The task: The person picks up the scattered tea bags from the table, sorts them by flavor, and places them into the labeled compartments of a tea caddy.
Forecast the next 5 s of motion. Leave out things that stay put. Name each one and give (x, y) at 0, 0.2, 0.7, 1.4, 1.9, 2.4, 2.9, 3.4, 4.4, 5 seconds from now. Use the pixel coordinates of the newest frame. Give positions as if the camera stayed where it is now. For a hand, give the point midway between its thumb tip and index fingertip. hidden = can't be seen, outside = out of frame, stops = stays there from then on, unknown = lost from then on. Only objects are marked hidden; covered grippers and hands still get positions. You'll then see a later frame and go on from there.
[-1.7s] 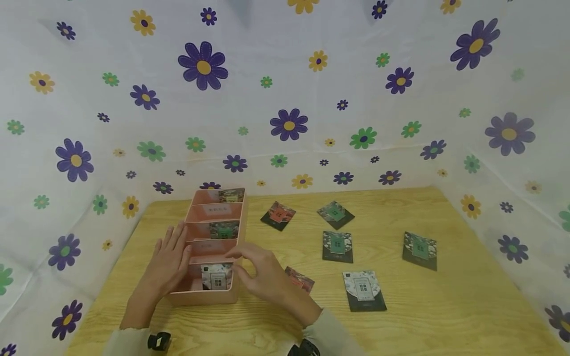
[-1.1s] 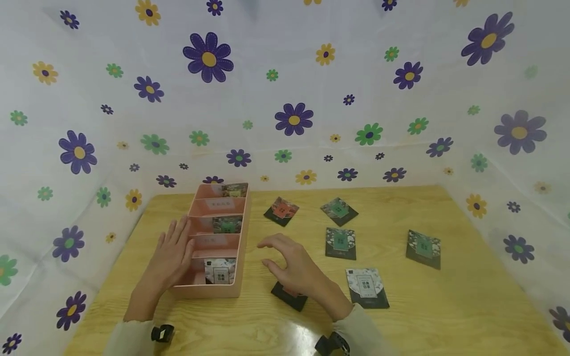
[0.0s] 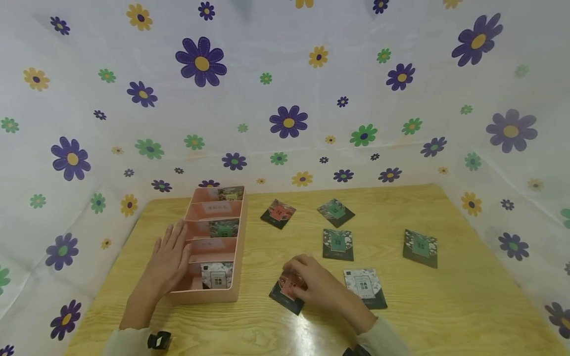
red tea bag: (290, 290) (290, 290) (290, 291) (297, 285) (300, 278) (294, 260) (275, 245) (253, 237) (216, 236) (219, 252)
right hand: (287, 276) (287, 281) (290, 285) (296, 285) (300, 273) (294, 256) (277, 237) (259, 227) (225, 229) (228, 241)

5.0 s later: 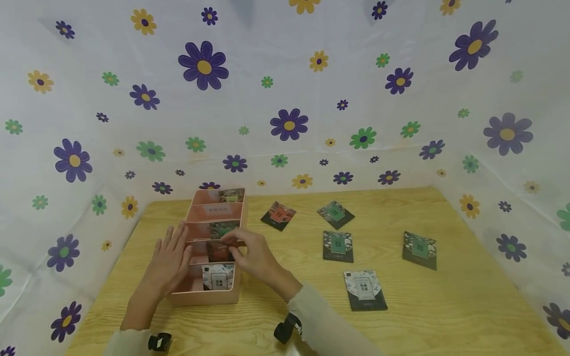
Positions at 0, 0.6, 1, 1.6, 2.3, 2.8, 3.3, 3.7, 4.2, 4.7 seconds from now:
white tea bag: (365, 291) (365, 291) (365, 291) (365, 291) (361, 289) (366, 286) (367, 279) (358, 269) (329, 257) (307, 247)
right hand: (229, 242) (252, 235) (282, 239) (325, 249) (352, 276) (361, 281) (363, 271) (358, 256) (332, 246) (311, 237)

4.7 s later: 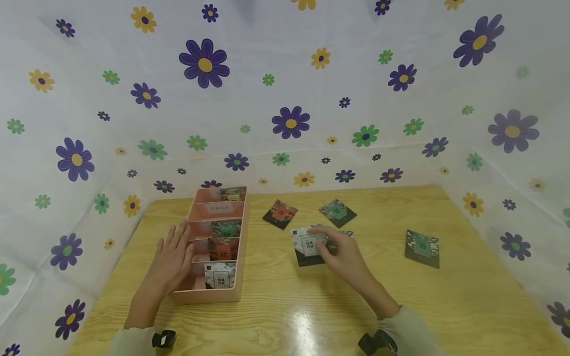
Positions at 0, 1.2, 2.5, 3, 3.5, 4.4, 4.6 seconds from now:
white tea bag: (309, 246) (234, 247) (215, 277) stops
right hand: (313, 236) (246, 238) (246, 244) (302, 219) (332, 220) (338, 237) (339, 235)

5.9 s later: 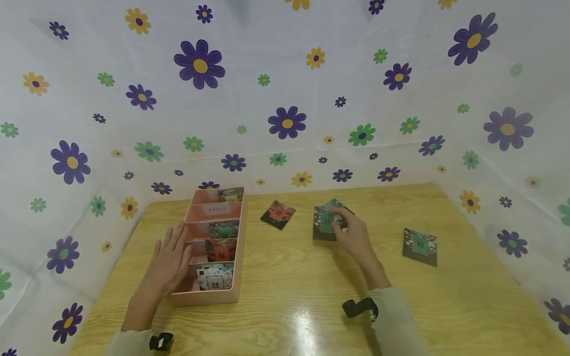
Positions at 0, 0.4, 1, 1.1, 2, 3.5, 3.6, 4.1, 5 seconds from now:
green tea bag: (327, 223) (312, 216) (277, 203) (272, 201) (229, 197) (228, 212) stops
right hand: (331, 216) (318, 208) (287, 196) (280, 194) (240, 190) (257, 201) (258, 201) (274, 208) (283, 214)

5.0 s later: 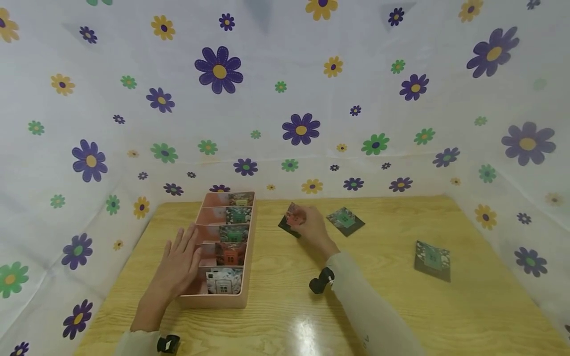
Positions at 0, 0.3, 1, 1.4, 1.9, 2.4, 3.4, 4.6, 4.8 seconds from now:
red tea bag: (293, 220) (295, 219) (309, 214) (312, 213) (313, 213) (304, 214) (266, 220) (227, 237) (227, 243)
right hand: (293, 219) (294, 218) (311, 211) (317, 209) (319, 210) (311, 210) (278, 216) (239, 231) (238, 236)

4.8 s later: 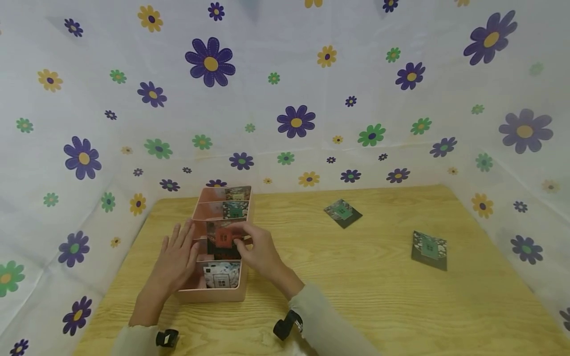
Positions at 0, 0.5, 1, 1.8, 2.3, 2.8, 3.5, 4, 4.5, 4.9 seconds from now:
red tea bag: (224, 238) (227, 250) stops
right hand: (234, 231) (236, 234) (255, 223) (302, 216) (344, 212) (384, 207) (417, 208) (426, 223) (423, 237) (427, 238)

